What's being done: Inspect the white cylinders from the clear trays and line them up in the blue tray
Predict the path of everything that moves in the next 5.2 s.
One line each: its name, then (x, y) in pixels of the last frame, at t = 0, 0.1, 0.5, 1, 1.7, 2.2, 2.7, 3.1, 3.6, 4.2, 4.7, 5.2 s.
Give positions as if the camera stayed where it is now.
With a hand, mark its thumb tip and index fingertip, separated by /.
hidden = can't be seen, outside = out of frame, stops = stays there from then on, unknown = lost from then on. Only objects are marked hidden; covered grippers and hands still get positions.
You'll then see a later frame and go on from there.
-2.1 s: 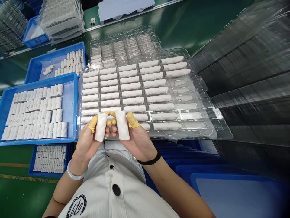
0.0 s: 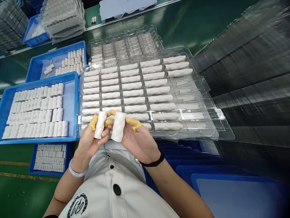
white cylinder: (100, 125) (101, 125) (102, 123) (101, 123) (102, 124) (99, 123) (112, 121) (178, 76) (180, 79) stops
white cylinder: (118, 127) (118, 127) (125, 126) (120, 123) (122, 125) (120, 123) (125, 125) (196, 77) (184, 83) (183, 86) stops
white cylinder: (54, 102) (54, 102) (54, 102) (54, 102) (54, 102) (54, 102) (54, 102) (54, 102) (54, 102) (54, 102) (53, 96) (91, 120)
white cylinder: (59, 102) (59, 102) (59, 102) (59, 102) (59, 102) (59, 102) (59, 102) (59, 102) (59, 102) (59, 102) (56, 95) (102, 121)
left hand: (97, 115)/(109, 121) (98, 114)/(109, 120) (99, 113)/(110, 120) (95, 115)/(107, 114) (98, 113)/(112, 122) (93, 113)/(106, 113) (104, 118)/(110, 113) (89, 120)/(93, 114) (62, 117)/(65, 114) (60, 101)/(56, 100) (62, 99)/(60, 97) (96, 121)/(100, 116)
right hand: (123, 117)/(112, 112) (122, 118)/(112, 113) (125, 113)/(114, 118) (128, 108)/(113, 112) (124, 113)/(113, 120) (128, 109)/(115, 115) (105, 132)/(109, 122) (175, 86)/(176, 78) (187, 85)/(178, 79) (181, 87)/(176, 76) (160, 99)/(157, 88) (98, 127)/(100, 126)

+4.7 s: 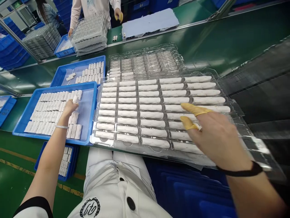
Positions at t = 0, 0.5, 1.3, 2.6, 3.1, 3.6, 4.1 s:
white cylinder: (74, 101) (112, 129) (117, 138) (116, 135) (117, 134) (121, 136) (123, 138)
white cylinder: (77, 100) (121, 131) (129, 141) (133, 136) (133, 134) (140, 141) (142, 140)
left hand: (80, 103)/(78, 102) (114, 130)/(116, 125) (117, 141)/(121, 126) (108, 131)/(115, 127) (108, 131)/(116, 124) (112, 130)/(118, 131) (115, 130)/(120, 131)
right hand: (184, 118)/(179, 106) (114, 136)/(115, 135) (123, 140)/(120, 128) (131, 127)/(127, 131) (130, 127)/(128, 131) (135, 128)/(131, 125) (126, 132)/(131, 122)

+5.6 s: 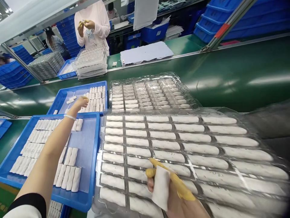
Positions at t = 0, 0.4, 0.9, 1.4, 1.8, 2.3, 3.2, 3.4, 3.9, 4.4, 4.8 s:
white cylinder: hidden (151, 212) outside outside outside outside outside outside outside outside (272, 187)
left hand: (93, 94)/(93, 94) (126, 170)/(129, 163) (123, 211)/(121, 199) (115, 216)/(114, 200) (113, 215)/(114, 206) outside/(115, 203) outside/(116, 210) outside/(117, 210) outside/(118, 211) outside/(126, 217) (90, 177)/(92, 168)

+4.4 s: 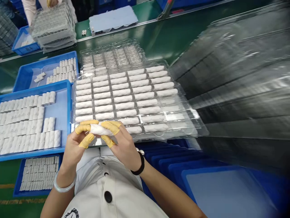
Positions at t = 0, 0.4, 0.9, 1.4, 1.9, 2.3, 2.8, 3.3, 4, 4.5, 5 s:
white cylinder: (102, 130) (173, 96) (170, 99) stops
white cylinder: (48, 98) (48, 98) (50, 98) (55, 94) (69, 110) (91, 134) (92, 135) (92, 134) (95, 130) (95, 128) (95, 133)
white cylinder: (53, 97) (53, 97) (54, 97) (59, 95) (97, 128) (103, 134) (103, 133) (104, 133) (111, 127) (110, 126) (112, 131)
left hand: (93, 134)/(94, 130) (69, 122)/(70, 119) (52, 96)/(49, 96) (61, 95)/(62, 95) unknown
right hand: (106, 134)/(100, 125) (173, 101)/(172, 94) (167, 99)/(166, 95) (140, 112)/(135, 104) (93, 131)/(92, 127) (101, 135)/(96, 125) (101, 135)/(96, 124) (101, 135)/(97, 124) (109, 120)/(105, 124) (109, 120)/(104, 124) (107, 123)/(104, 122)

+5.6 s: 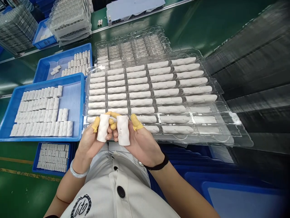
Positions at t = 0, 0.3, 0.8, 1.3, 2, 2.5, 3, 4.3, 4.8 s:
left hand: (100, 115)/(110, 126) (99, 116)/(111, 119) (102, 115)/(113, 116) (99, 116)/(113, 118) (104, 116)/(114, 119) (100, 115)/(113, 119) (99, 115)/(112, 115) (100, 116)/(111, 118) (103, 114)/(112, 114)
right hand: (131, 110)/(109, 117) (127, 112)/(111, 120) (126, 117)/(121, 125) (131, 110)/(118, 113) (130, 115)/(120, 122) (134, 110)/(116, 113) (133, 110)/(115, 113) (131, 112)/(113, 114) (128, 117)/(115, 114)

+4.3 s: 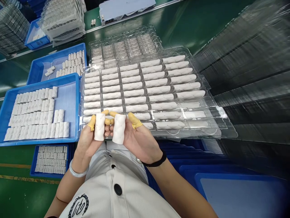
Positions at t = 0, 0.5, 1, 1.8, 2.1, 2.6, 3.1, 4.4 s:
white cylinder: (100, 127) (101, 126) (108, 142) (99, 127) (99, 126) (103, 126) (176, 102) (189, 104)
white cylinder: (119, 128) (120, 128) (122, 125) (120, 128) (120, 126) (124, 129) (195, 108) (192, 113)
white cylinder: (62, 130) (62, 130) (62, 130) (62, 130) (62, 130) (62, 130) (62, 130) (72, 127)
white cylinder: (67, 129) (67, 129) (67, 129) (67, 129) (67, 129) (67, 129) (67, 129) (77, 126)
left hand: (96, 115)/(106, 117) (98, 113)/(107, 113) (115, 149)/(120, 136) (93, 115)/(108, 118) (93, 116)/(105, 118) (99, 112)/(111, 116) (99, 116)/(102, 110) (75, 129)/(73, 124)
right hand: (125, 110)/(108, 113) (122, 115)/(110, 113) (123, 115)/(116, 115) (125, 110)/(110, 115) (124, 115)/(111, 112) (118, 120)/(116, 124) (165, 109)/(170, 100) (194, 115)/(189, 100)

